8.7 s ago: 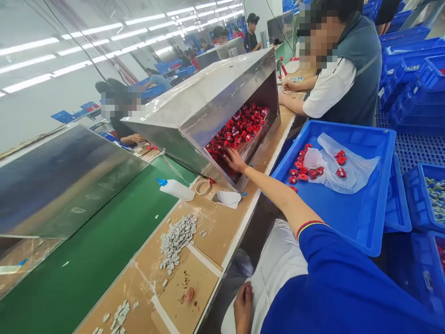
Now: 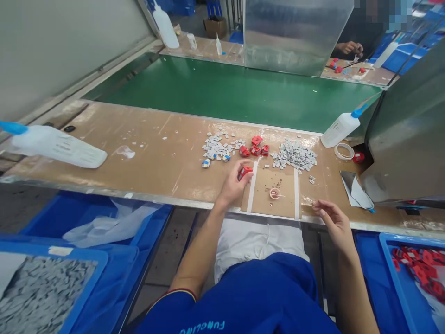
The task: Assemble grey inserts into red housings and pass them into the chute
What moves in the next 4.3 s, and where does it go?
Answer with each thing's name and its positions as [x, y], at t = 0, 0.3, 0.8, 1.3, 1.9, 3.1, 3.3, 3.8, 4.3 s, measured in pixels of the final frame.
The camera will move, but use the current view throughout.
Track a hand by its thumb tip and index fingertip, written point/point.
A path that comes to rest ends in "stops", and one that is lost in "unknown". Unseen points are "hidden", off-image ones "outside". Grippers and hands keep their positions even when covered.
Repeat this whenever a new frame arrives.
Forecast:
red plastic housing: [247, 171] [249, 194] [257, 197] [262, 204] [261, 202] [252, 199] [251, 197] [255, 204] [264, 204]
small grey insert: hidden hidden hidden hidden hidden hidden hidden [299, 171] [298, 191]
left hand: [252, 172]/[252, 165] [259, 193]/[258, 189] [263, 202]/[264, 189] [266, 207]/[264, 199] [264, 207]/[264, 196] [256, 203]/[255, 189] [253, 203]/[254, 188] [257, 210]/[257, 194] [265, 210]/[266, 196]
right hand: [320, 209]/[317, 202] [310, 211]/[307, 206] [287, 200]/[285, 192] [282, 189]/[280, 190] [286, 190]/[288, 193] [288, 193]/[287, 186] [315, 178]/[311, 179] [300, 174]/[297, 173] [299, 192]/[296, 193]

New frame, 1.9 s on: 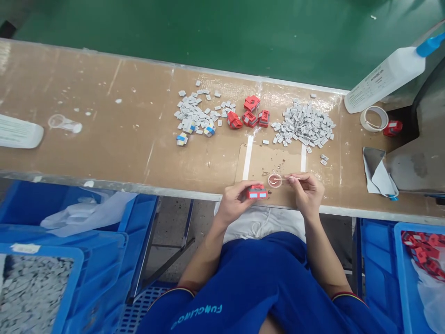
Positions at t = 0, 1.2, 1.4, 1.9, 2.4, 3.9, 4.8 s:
red plastic housing: [257, 192] [244, 190] [244, 189] [248, 199] [260, 200] [270, 200] [269, 199]
small grey insert: hidden hidden hidden [309, 150] [305, 176] [294, 202] [275, 204]
left hand: [261, 199]/[261, 185] [250, 196]/[250, 177] [246, 197]/[247, 176] [250, 209]/[251, 185] [261, 210]/[263, 189] [275, 212]/[273, 190] [276, 210]/[273, 189]
right hand: [290, 179]/[292, 182] [294, 185]/[292, 174] [331, 163]/[325, 162] [309, 153]/[306, 151] [307, 179]/[302, 179] [296, 202]/[292, 201] [280, 209]/[272, 209]

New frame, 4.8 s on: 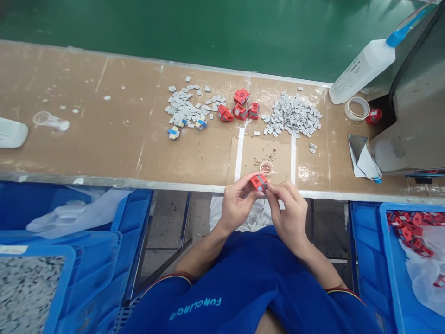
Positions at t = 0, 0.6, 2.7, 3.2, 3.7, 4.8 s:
red plastic housing: [259, 183] [263, 193] hidden [246, 174] [261, 187] [262, 198]
white glue bottle with blue nozzle: [363, 71] [363, 71] [441, 139] outside hidden hidden
small grey insert: [265, 186] [268, 193] hidden [250, 172] hidden hidden
left hand: [266, 192]/[263, 174] [265, 203]/[270, 184] unknown
right hand: [270, 191]/[262, 190] [270, 197]/[267, 201] [442, 143]/outside outside [343, 207]/[340, 205] [272, 203]/[265, 205]

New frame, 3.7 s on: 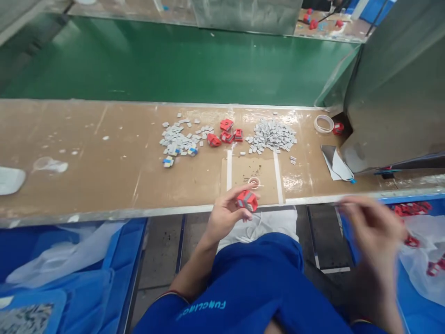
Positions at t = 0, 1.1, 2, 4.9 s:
red plastic housing: [247, 200] [249, 210] [242, 207] hidden
red plastic housing: [214, 140] [214, 140] [214, 140] [207, 157]
left hand: [253, 212]/[252, 183] [250, 217]/[254, 201] [243, 218]/[249, 199] [198, 137]/[211, 153]
right hand: [316, 207]/[314, 206] [258, 213]/[252, 216] [250, 213]/[252, 222] [335, 188]/[334, 185]

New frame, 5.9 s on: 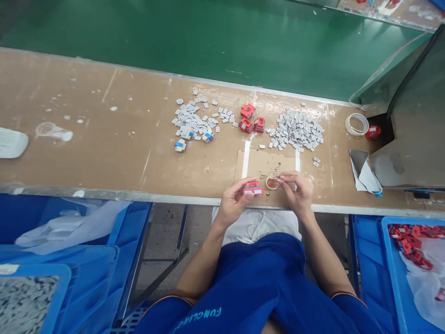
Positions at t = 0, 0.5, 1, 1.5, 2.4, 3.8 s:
red plastic housing: [252, 188] [252, 191] [253, 192] [251, 192] [237, 185] [269, 201]
thin glue applicator stick: [277, 179] [280, 180] [266, 189] [278, 184] stops
left hand: [252, 194]/[256, 180] [257, 198]/[254, 182] [257, 197]/[257, 185] [255, 197]/[256, 183] [241, 191]/[242, 173] [272, 210]/[271, 187]
right hand: [279, 180]/[280, 182] [288, 179]/[292, 183] [266, 190]/[266, 191] [281, 188]/[281, 187] [285, 149]/[281, 147] [280, 200]/[278, 202]

